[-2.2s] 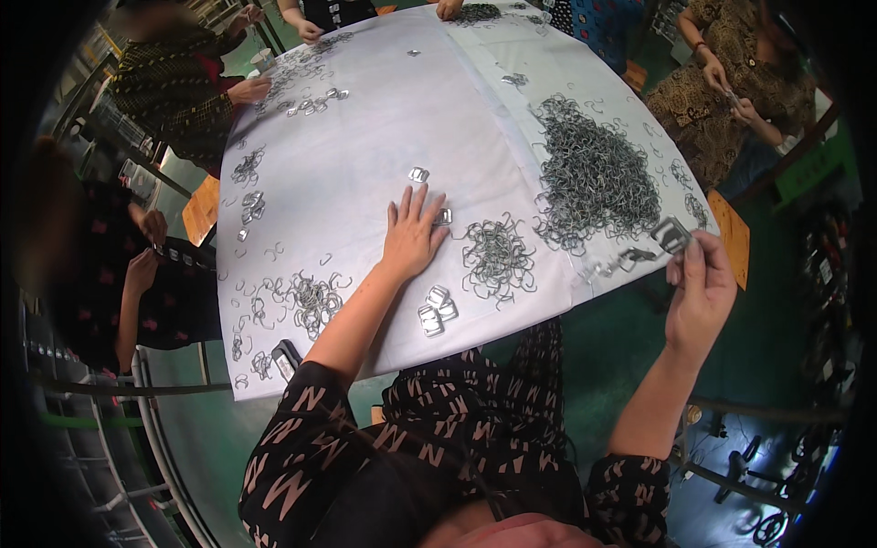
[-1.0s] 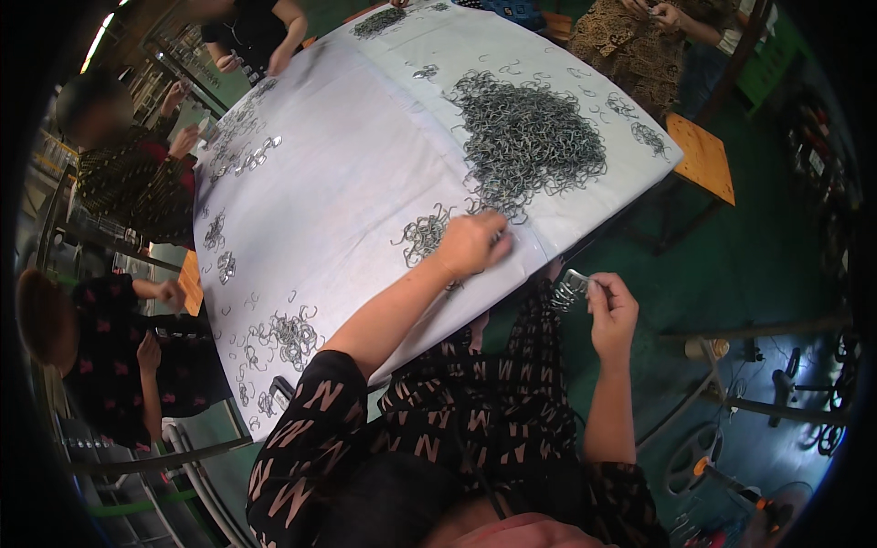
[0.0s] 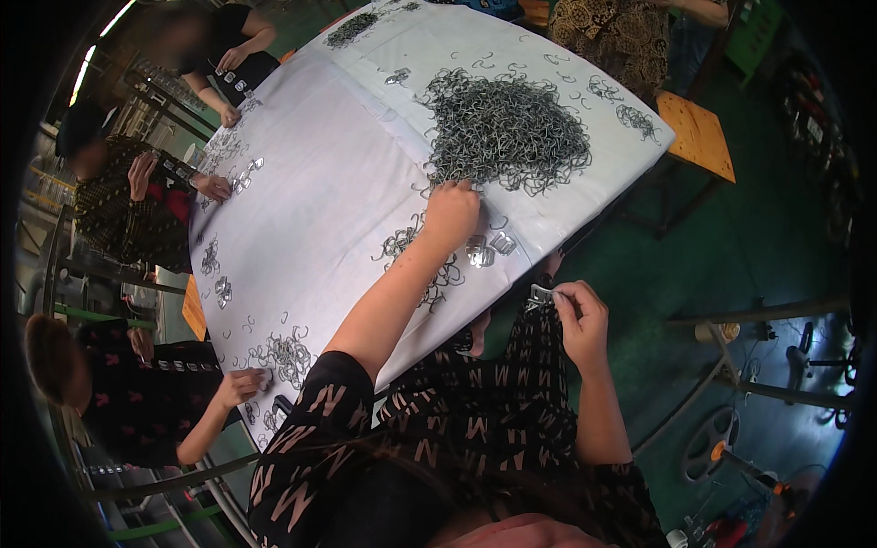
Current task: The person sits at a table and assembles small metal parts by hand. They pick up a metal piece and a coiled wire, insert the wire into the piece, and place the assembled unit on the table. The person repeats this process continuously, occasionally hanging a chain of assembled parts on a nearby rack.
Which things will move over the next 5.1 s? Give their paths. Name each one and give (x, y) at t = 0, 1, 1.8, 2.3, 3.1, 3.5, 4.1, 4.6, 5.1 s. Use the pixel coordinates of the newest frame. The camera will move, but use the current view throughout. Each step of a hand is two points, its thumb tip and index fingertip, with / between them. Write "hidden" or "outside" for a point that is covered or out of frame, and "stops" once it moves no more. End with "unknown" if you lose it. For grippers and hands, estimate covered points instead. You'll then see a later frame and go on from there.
chain of metal buckles and hooks: (537, 299) (507, 303) (511, 296) (509, 297) (506, 294) (492, 304) (481, 304) (496, 298) (514, 275)
silver metal buckle: (502, 244) (502, 244) (506, 279) (512, 285) hidden hidden hidden hidden hidden
silver metal buckle: (481, 256) (481, 256) (481, 256) (481, 256) (481, 256) (481, 256) (480, 254) (497, 267) (519, 266)
left hand: (470, 205)/(468, 207) (504, 295)/(502, 289) (503, 310)/(501, 304) (477, 248)/(479, 246) (495, 293)/(493, 285) (484, 309)/(479, 302) (474, 293)/(471, 285) (487, 293)/(485, 285) (464, 205)/(461, 206)
right hand: (560, 292)/(559, 293) (526, 293)/(527, 292) (517, 287)/(519, 277) (524, 292)/(526, 285) (518, 292)/(521, 285) (507, 271)/(512, 261) (481, 251)/(481, 248) (507, 268)/(506, 260) (525, 269)/(523, 259)

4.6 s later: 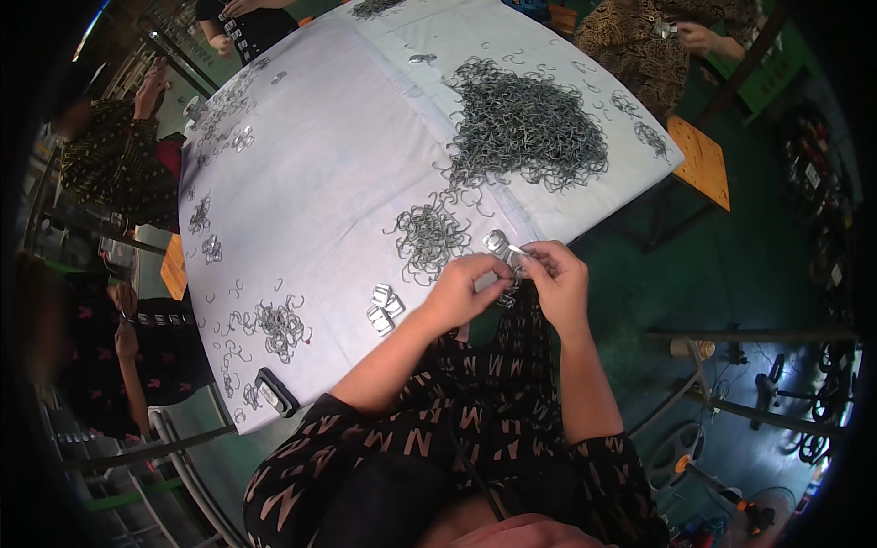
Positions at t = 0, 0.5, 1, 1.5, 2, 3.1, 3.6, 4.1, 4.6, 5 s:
chain of metal buckles and hooks: (511, 285) (531, 264) (512, 270) (502, 280) (494, 295) (514, 278) (507, 278) (507, 297) (512, 297) (525, 285)
silver metal buckle: (517, 255) (537, 256) (516, 262) hidden hidden hidden hidden hidden hidden hidden
silver metal buckle: (496, 242) (496, 242) (496, 242) (496, 242) (496, 232) (522, 261) (508, 271) hidden hidden hidden
silver metal buckle: hidden hidden hidden hidden hidden (494, 235) (494, 235) (492, 234) (521, 232) (523, 270)
left hand: (502, 279)/(501, 271) (480, 191)/(476, 191) (496, 246)/(493, 245) (494, 270)/(492, 267) (485, 292)/(482, 288) (477, 216)/(473, 213) (498, 270)/(496, 268) (500, 290)/(498, 290) (509, 297)/(509, 289) (519, 296)/(515, 290)
right hand: (526, 257)/(526, 249) (543, 260)/(542, 250) (523, 270)/(527, 245) (520, 262)/(524, 245) (496, 244)/(501, 225) (533, 265)/(530, 251) (518, 279)/(523, 244) (498, 249)/(505, 225) (518, 242)/(520, 227) (533, 276)/(539, 258)

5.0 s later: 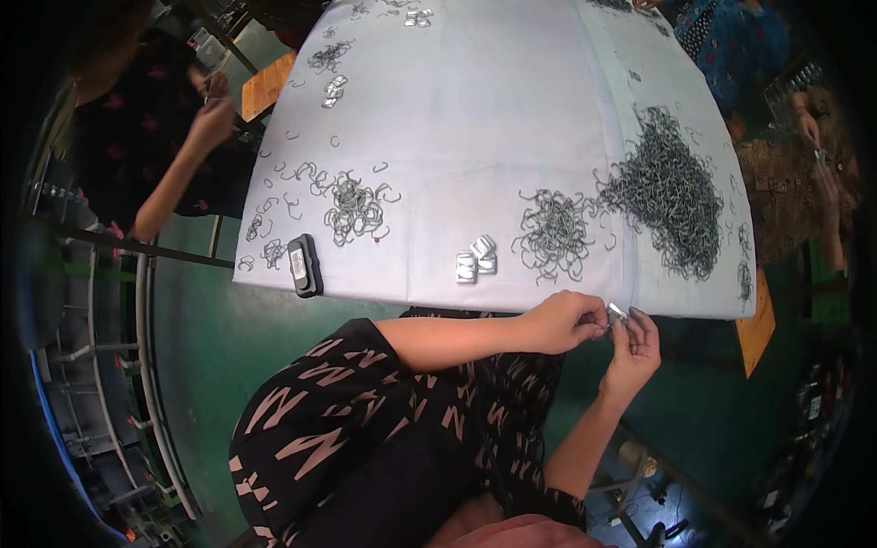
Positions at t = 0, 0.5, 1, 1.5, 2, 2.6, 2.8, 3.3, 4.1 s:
chain of metal buckles and hooks: (607, 326) (620, 324) (618, 329) (618, 337) (616, 332) (605, 335) (607, 330) (632, 338) (641, 372)
silver metal buckle: (617, 314) (631, 317) (638, 329) (638, 329) (635, 330) (634, 331) (634, 328) (642, 335) (680, 378)
curved wire hook: hidden hidden hidden hidden hidden (635, 246) (630, 279) (640, 329) hidden
left hand: (599, 332)/(598, 325) (611, 329)/(606, 326) (592, 230)/(594, 227) (639, 240)/(643, 236) (623, 240)/(624, 233) (629, 246)/(628, 243) (632, 293)/(633, 288) (632, 335)/(637, 329) (654, 351)/(668, 338)
right hand: (616, 323)/(629, 313) (631, 325)/(641, 318) (635, 336)/(645, 329) (635, 337)/(644, 330) (632, 338)/(642, 330) (631, 338)/(643, 332) (629, 335)/(643, 328) (633, 339)/(649, 331) (678, 379)/(688, 377)

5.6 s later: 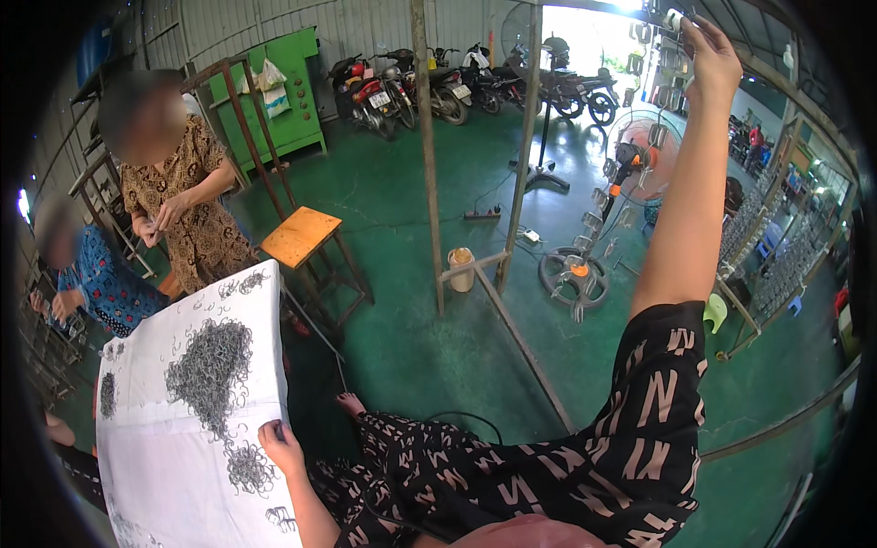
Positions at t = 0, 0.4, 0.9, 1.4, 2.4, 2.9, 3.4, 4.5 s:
chain of metal buckles and hooks: (610, 185) (613, 186) (613, 190) (616, 169) (632, 187) hidden hidden hidden
right hand: (684, 24)/(689, 16) (698, 27)/(701, 24) (696, 19)/(689, 8) (685, 7)/(692, 8) (671, 6)/(678, 4) unknown

